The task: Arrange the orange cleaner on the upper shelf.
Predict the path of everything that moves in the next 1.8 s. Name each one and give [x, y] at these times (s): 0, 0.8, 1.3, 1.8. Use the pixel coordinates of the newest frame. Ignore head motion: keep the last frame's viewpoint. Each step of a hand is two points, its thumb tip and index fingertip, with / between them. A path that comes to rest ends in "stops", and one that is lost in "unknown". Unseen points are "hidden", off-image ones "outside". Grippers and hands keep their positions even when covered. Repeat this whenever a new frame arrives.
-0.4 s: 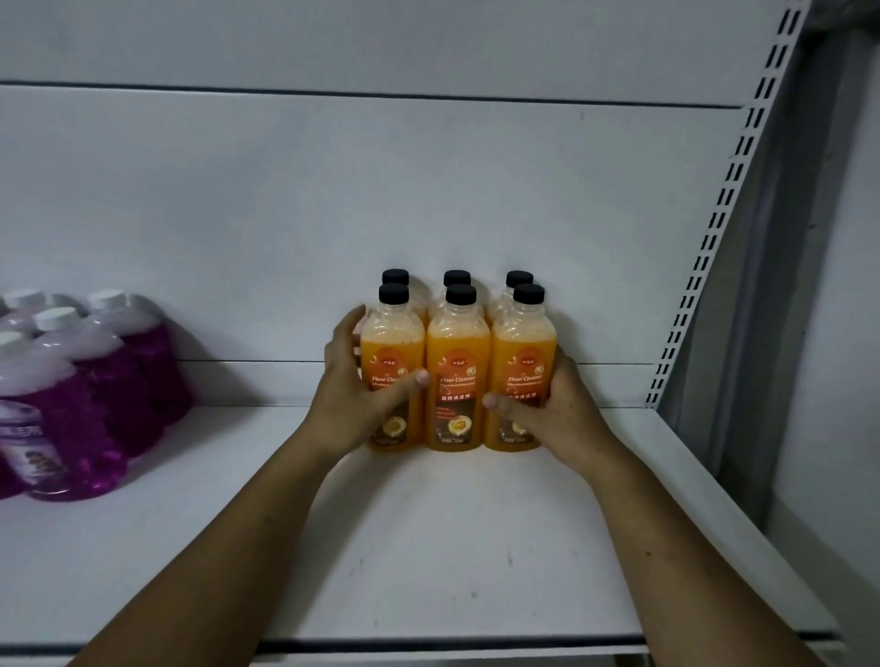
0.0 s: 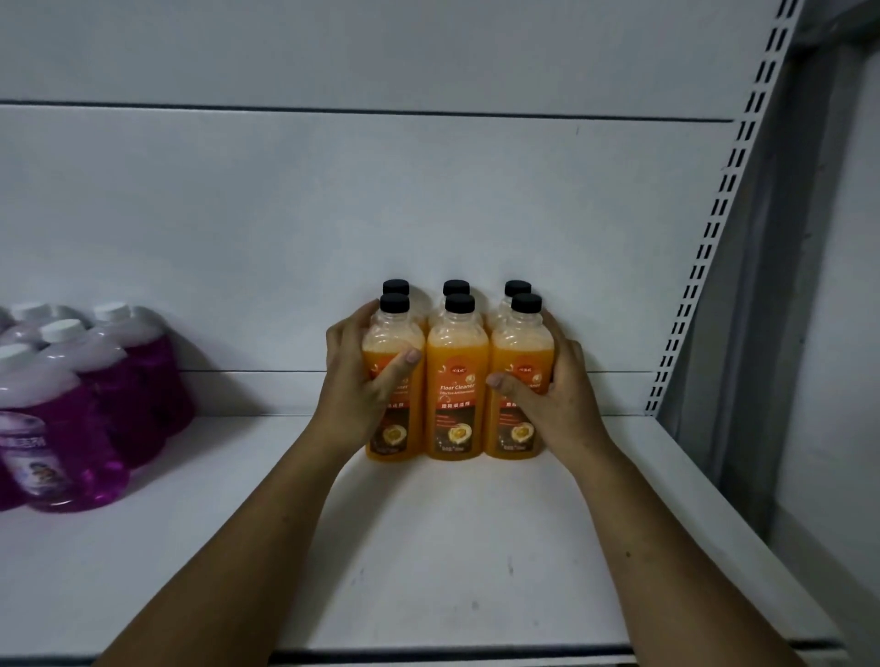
left hand: [413, 349]/[379, 303] [401, 346]/[382, 324] [445, 396]/[374, 314] [443, 401]/[368, 314]
right hand: [487, 370]/[535, 308] [550, 351]/[520, 345] [465, 409]/[529, 346] [464, 409]/[531, 341]

